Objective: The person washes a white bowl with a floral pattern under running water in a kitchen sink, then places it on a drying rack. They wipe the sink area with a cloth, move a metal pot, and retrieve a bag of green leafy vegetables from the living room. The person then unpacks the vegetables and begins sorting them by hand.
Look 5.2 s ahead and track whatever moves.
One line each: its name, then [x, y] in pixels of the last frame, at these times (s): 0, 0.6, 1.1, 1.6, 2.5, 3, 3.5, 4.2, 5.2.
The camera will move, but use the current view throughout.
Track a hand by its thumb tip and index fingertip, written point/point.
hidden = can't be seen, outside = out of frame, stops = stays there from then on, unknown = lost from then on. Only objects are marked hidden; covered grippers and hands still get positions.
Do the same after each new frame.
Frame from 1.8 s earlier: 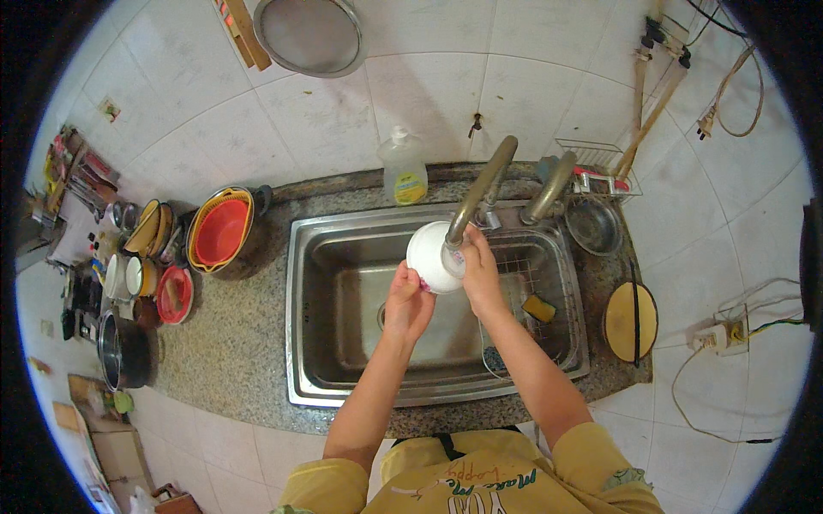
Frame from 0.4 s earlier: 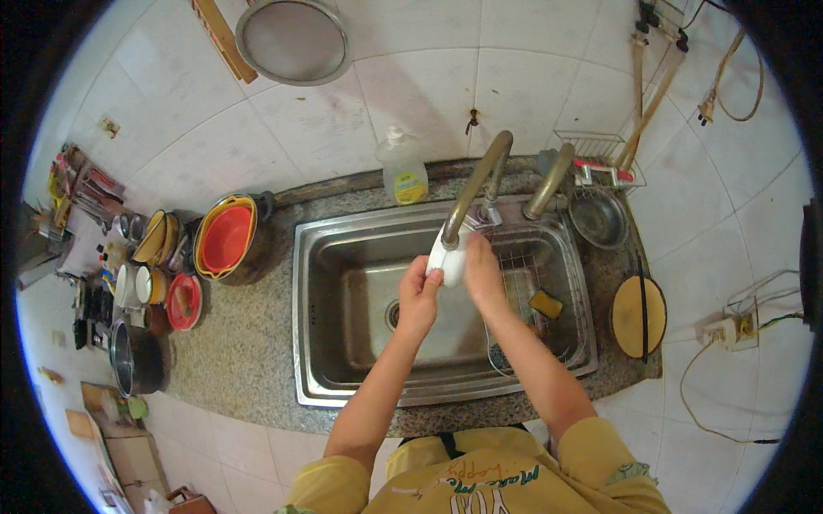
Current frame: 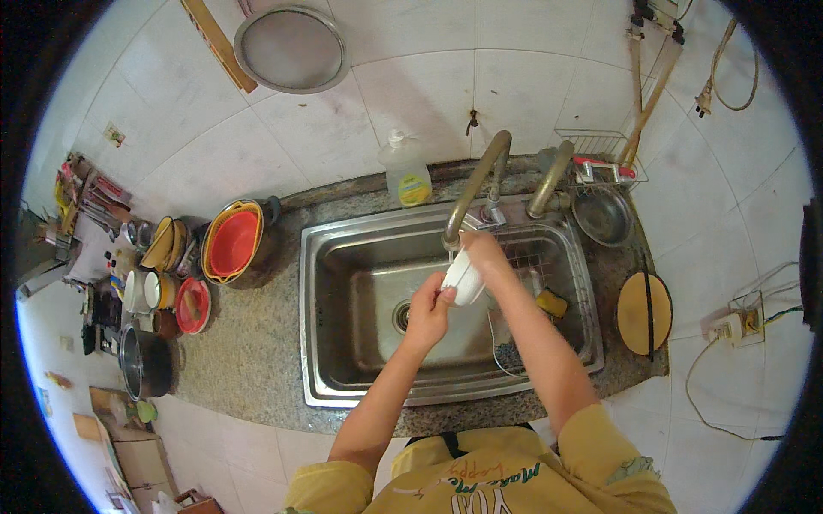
white bowl with pink floral pattern: [463, 278] [446, 261] [452, 268] [462, 285] [455, 248] [447, 272] [445, 278] [452, 272] [453, 254]
left hand: [450, 291]/[451, 283] [416, 250]/[434, 243] [437, 244]/[439, 234] [452, 248]/[451, 247] [438, 266]/[442, 257] [447, 304]/[454, 297] [458, 262]/[452, 262] [433, 250]/[429, 250] [428, 268]/[425, 237]
right hand: [458, 235]/[452, 243] [478, 259]/[464, 251] [459, 277]/[457, 271] [471, 273]/[466, 271] [466, 260]/[449, 252] [466, 244]/[451, 253] [463, 252]/[460, 255] [467, 249]/[466, 246] [482, 262]/[484, 232]

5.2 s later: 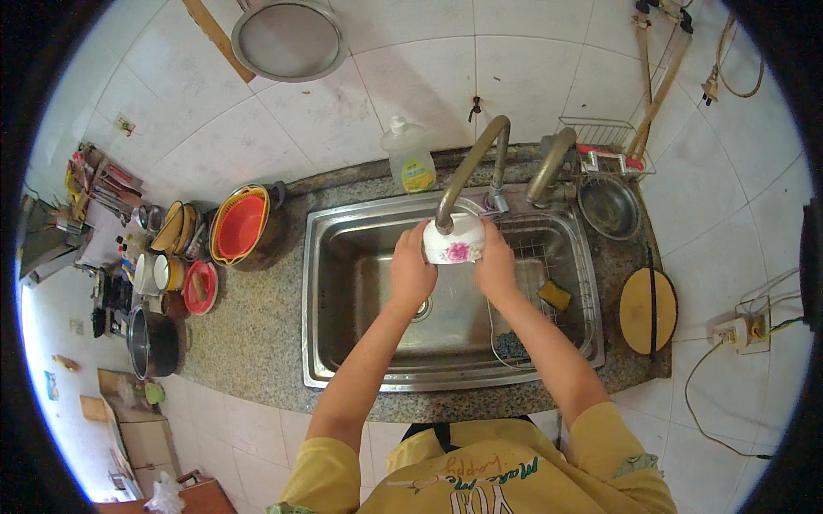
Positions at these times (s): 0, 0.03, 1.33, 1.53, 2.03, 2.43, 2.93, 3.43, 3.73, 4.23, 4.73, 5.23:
white bowl with pink floral pattern: [454, 240] [455, 241] [446, 262] [437, 272] [461, 245] [446, 266] [463, 249] [453, 267] [442, 250] [445, 257] [456, 257] [458, 247]
left hand: [428, 253]/[426, 222] [430, 253]/[427, 222] [427, 245]/[424, 242] [454, 249]/[454, 242] [451, 271]/[449, 251] [439, 273]/[439, 257] [451, 268]/[448, 252] [445, 270]/[449, 262] [453, 273]/[429, 237] [431, 229]/[434, 219] [429, 227]/[445, 233] [430, 262]/[441, 248]
right hand: [484, 249]/[487, 220] [485, 248]/[488, 219] [467, 261]/[465, 259] [461, 267]/[457, 263] [468, 266]/[463, 259] [453, 259]/[441, 248] [473, 258]/[473, 252] [463, 239]/[458, 231] [463, 228]/[454, 227] [452, 248]/[444, 250] [488, 234]/[476, 233] [488, 225]/[471, 226]

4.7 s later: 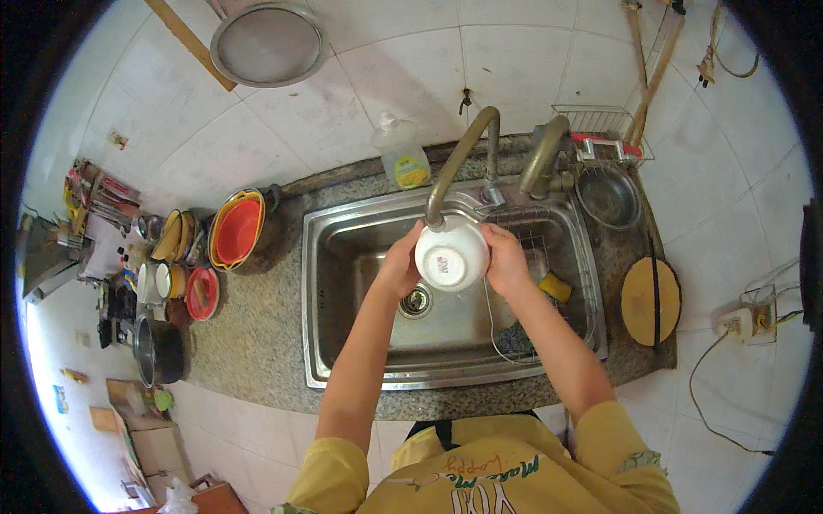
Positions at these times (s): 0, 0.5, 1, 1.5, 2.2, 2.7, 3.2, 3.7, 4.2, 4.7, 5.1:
white bowl with pink floral pattern: [451, 253] [453, 243] [440, 250] [437, 242] [457, 251] [433, 241] [430, 237] [446, 229] [439, 241] [443, 247] [446, 249]
left hand: [422, 224]/[439, 229] [425, 260]/[436, 244] [443, 270]/[449, 261] [427, 261]/[434, 247] [454, 279]/[456, 282] [408, 261]/[418, 245] [403, 258]/[410, 243] [426, 254]/[435, 240] [423, 260]/[432, 246] [419, 266]/[428, 250] [435, 268]/[442, 258]
right hand: [483, 228]/[471, 227] [483, 219]/[467, 221] [446, 217]/[447, 221] [471, 226]/[453, 228] [458, 213]/[448, 224] [466, 229]/[453, 219] [450, 259]/[452, 216] [432, 251]/[476, 212] [463, 222]/[458, 213] [470, 227]/[464, 216] [453, 219]/[451, 221]

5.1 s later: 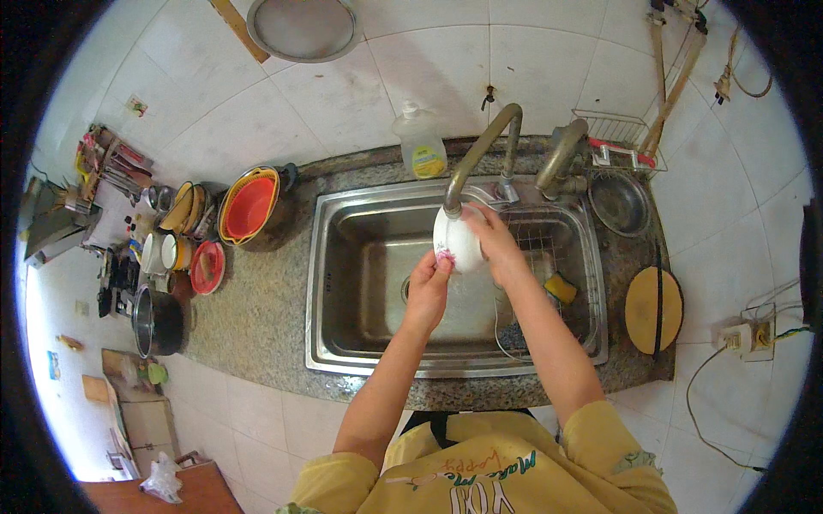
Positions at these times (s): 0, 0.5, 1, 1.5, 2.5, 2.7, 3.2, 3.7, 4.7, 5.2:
white bowl with pink floral pattern: [458, 239] [454, 237] [444, 224] [458, 237] [454, 236] [453, 241] [445, 257] [455, 230] [450, 266] [464, 227]
left hand: [445, 257]/[453, 248] [428, 250]/[442, 236] [427, 242]/[434, 228] [459, 267]/[461, 266] [447, 269]/[471, 248] [442, 253]/[451, 241] [444, 225]/[437, 223] [456, 255]/[460, 255] [458, 243]/[461, 239] [453, 251]/[452, 239]
right hand: [467, 211]/[465, 213] [486, 210]/[472, 206] [442, 257]/[473, 211] [468, 212]/[466, 215] [470, 213]/[472, 206] [465, 217]/[469, 214] [462, 224]/[461, 222] [470, 234]/[474, 219] [470, 253]/[472, 249] [469, 249]/[462, 244]

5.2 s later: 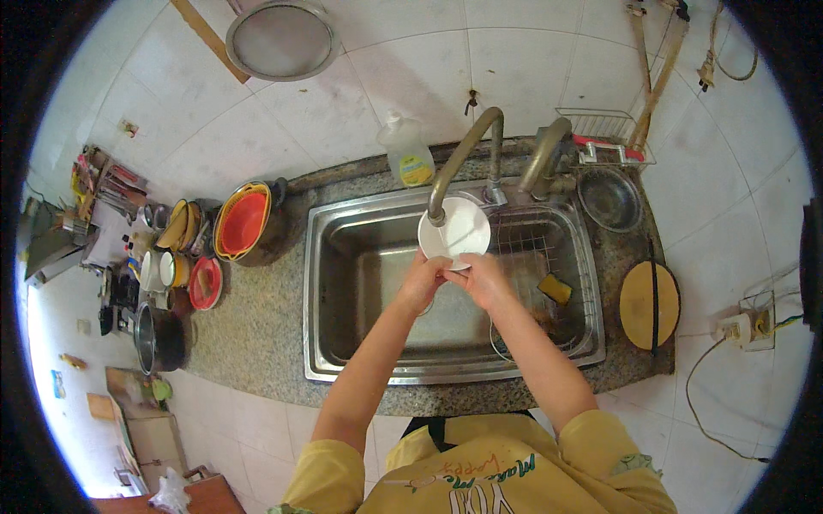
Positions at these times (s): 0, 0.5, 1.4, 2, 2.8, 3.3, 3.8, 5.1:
white bowl with pink floral pattern: [454, 233] [440, 239] [450, 237] [440, 232] [462, 247] [448, 260] [455, 225] [380, 278]
left hand: [444, 258]/[442, 245] [423, 248]/[424, 225] [454, 261]/[430, 237] [447, 257]/[422, 230] [443, 224]/[454, 218] [429, 276]/[424, 269] [441, 240]/[425, 218] [370, 307]/[354, 272]
right hand: [460, 255]/[453, 250] [453, 246]/[458, 230] [468, 230]/[465, 238] [461, 240]/[445, 222] [460, 250]/[452, 256] [471, 234]/[462, 248] [503, 217]/[487, 220] [411, 269]/[404, 250]

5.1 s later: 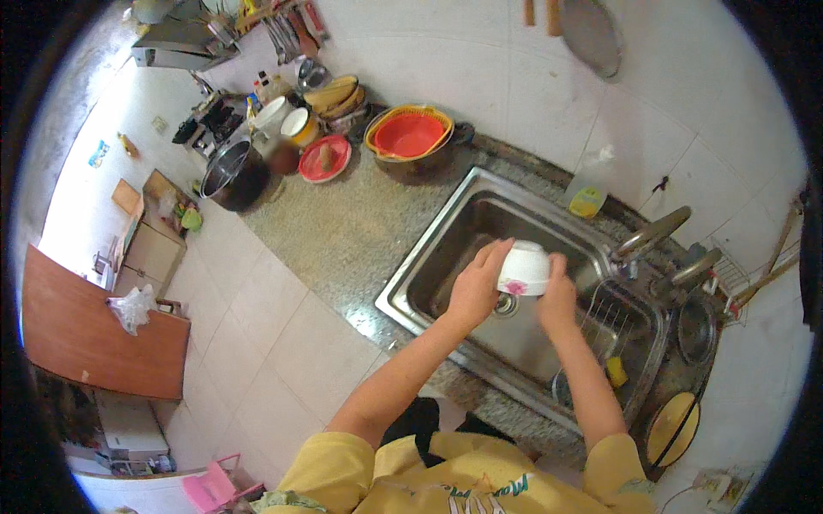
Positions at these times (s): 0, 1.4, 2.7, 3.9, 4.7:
white bowl with pink floral pattern: [523, 269] [265, 115] [273, 112] stops
left hand: [497, 285]/[508, 248] [250, 122]/[252, 116] [295, 118]/[295, 110] [198, 189]/[199, 183] [219, 170]/[223, 164]
right hand: [545, 278]/[552, 260] [300, 193]/[308, 188] [310, 212]/[318, 215] [205, 154]/[207, 155] [205, 185]/[208, 186]

